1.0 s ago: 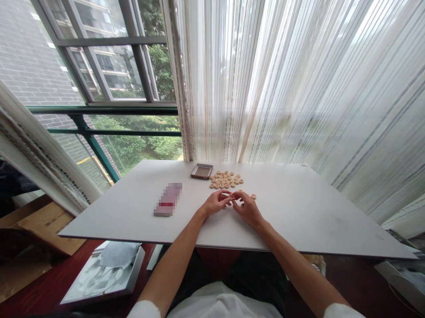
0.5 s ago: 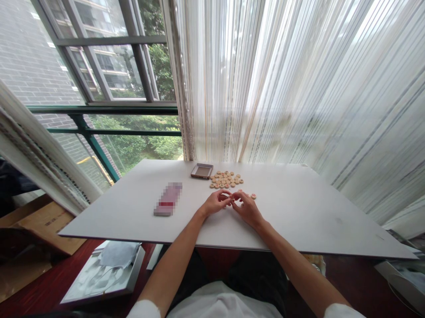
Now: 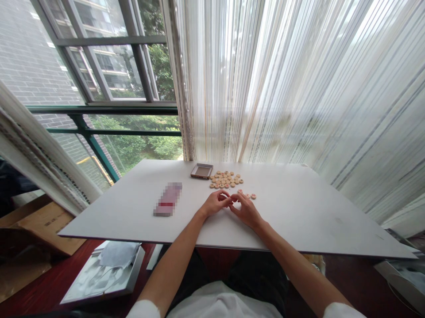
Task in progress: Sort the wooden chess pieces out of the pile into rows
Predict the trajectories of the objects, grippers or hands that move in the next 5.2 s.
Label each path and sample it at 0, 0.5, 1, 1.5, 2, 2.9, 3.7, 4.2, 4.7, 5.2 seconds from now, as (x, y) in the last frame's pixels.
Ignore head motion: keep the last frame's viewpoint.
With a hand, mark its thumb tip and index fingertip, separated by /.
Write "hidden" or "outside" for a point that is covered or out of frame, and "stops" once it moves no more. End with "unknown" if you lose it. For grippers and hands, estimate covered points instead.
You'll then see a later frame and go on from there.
round wooden chess piece: (231, 200) (231, 200) (231, 197) (232, 197) (233, 199) (233, 199) (245, 196) (241, 199) stops
left hand: (233, 199)/(230, 198) (230, 196)/(231, 196) (232, 200)/(232, 194) (232, 199)/(232, 194) (233, 204)/(233, 198) (233, 202)/(233, 196) (233, 201)/(233, 198) (233, 201)/(233, 199) (233, 206)/(237, 202) (240, 207)/(244, 199)
right hand: (232, 204)/(231, 201) (232, 201)/(231, 199) (234, 199)/(233, 197) (235, 198)/(232, 196) (234, 198)/(235, 200) (234, 198)/(234, 198) (247, 190)/(244, 187) (241, 197)/(241, 196) (246, 193)/(244, 192) (257, 201)/(250, 199)

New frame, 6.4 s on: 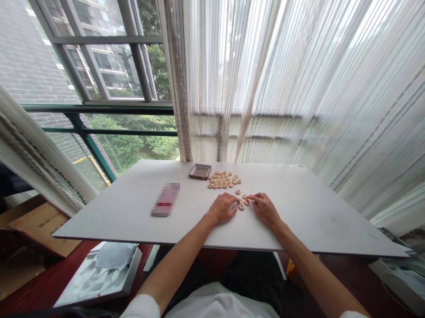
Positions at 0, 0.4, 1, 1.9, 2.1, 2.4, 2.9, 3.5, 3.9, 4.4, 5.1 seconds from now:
left hand: (237, 206)/(241, 202) (237, 206)/(241, 202) (237, 206)/(242, 201) (235, 205)/(240, 200) (231, 199)/(235, 196) (228, 196)/(231, 193) (228, 196)/(231, 194) (228, 198)/(232, 195) (228, 197)/(232, 196) (228, 197)/(232, 196) (230, 192)/(231, 190)
right hand: (255, 201)/(246, 197) (255, 201)/(247, 200) (254, 201)/(247, 202) (256, 199)/(249, 199) (251, 192)/(246, 188) (236, 182)/(233, 179) (235, 181)/(232, 178) (237, 178)/(231, 176) (236, 181)/(233, 178) (232, 180)/(232, 178) (236, 188)/(238, 195)

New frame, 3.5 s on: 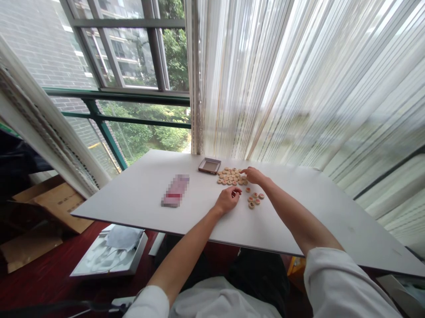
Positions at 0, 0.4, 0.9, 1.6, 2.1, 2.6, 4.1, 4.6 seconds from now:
round wooden chess piece: hidden (243, 177) (244, 175) (244, 184) (240, 186) (230, 182) (244, 188) (242, 188)
left hand: (238, 195)/(242, 193) (239, 194)/(242, 193) (239, 195)/(243, 193) (241, 189)/(242, 188) (241, 189)/(241, 187) (232, 182)/(232, 179) (245, 195)/(245, 189) (244, 193)/(242, 187)
right hand: (247, 176)/(241, 173) (246, 179)/(243, 176) (242, 178)/(242, 175) (248, 186)/(249, 193) (240, 186)/(242, 196) (257, 175)/(255, 173) (246, 191)/(245, 189) (246, 192)/(243, 189)

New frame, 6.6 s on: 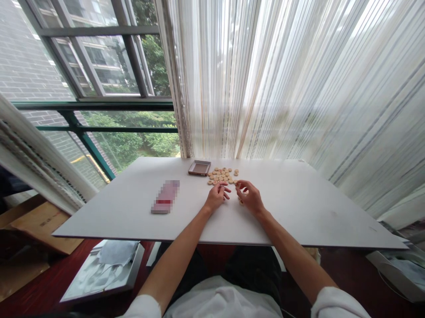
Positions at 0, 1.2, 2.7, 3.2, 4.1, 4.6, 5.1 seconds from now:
left hand: (226, 186)/(228, 185) (234, 192)/(233, 187) (233, 191)/(232, 187) (234, 192)/(230, 189) (233, 190)/(231, 187) (234, 192)/(232, 187) (236, 196)/(234, 190)
right hand: (239, 188)/(237, 182) (235, 191)/(233, 187) (234, 192)/(232, 186) (233, 196)/(230, 190) (234, 193)/(231, 187) (236, 190)/(232, 186) (234, 192)/(234, 190)

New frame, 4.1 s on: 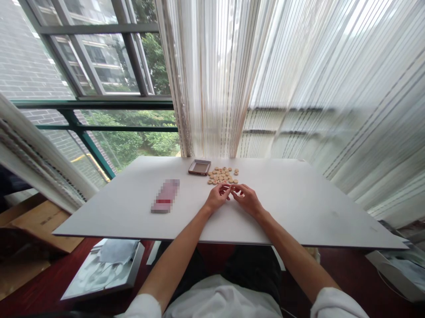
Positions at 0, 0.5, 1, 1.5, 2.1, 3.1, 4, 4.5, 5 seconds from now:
round wooden chess piece: (232, 187) (233, 187) (233, 190) (234, 190) (232, 188) (230, 189) (226, 189) (226, 189) (216, 184)
left hand: (232, 190)/(231, 187) (234, 191)/(232, 186) (235, 195)/(234, 189) (235, 196)/(234, 190) (234, 193)/(232, 187) (233, 190)/(230, 190) (229, 190)/(230, 189) (229, 190)/(231, 189) (218, 185)/(219, 182)
right hand: (234, 192)/(231, 186) (236, 189)/(231, 185) (233, 191)/(233, 190) (235, 189)/(234, 191) (235, 193)/(232, 187) (232, 195)/(231, 191) (243, 184)/(244, 179) (236, 188)/(234, 187) (236, 186)/(232, 185)

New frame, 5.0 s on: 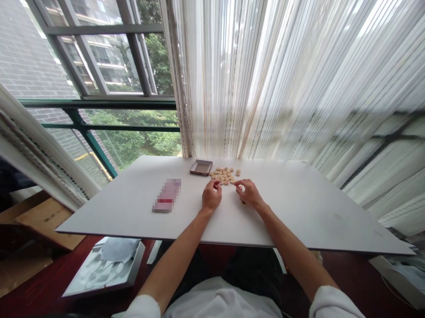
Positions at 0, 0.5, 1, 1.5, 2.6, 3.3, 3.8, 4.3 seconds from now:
round wooden chess piece: (218, 185) (222, 186) (226, 187) (231, 188) (235, 187) stops
left hand: (220, 185)/(221, 182) (219, 195)/(215, 193) (232, 188)/(229, 188) (232, 190)/(232, 189) (235, 189)/(235, 188) (235, 189)/(235, 189) (234, 188)/(234, 187) (218, 182)/(219, 183)
right hand: (239, 187)/(235, 186) (256, 180)/(253, 179) (256, 181)/(253, 179) (250, 187)/(242, 185) (248, 189)/(241, 187) (248, 189)/(241, 187) (252, 186)/(244, 184) (256, 184)/(249, 182)

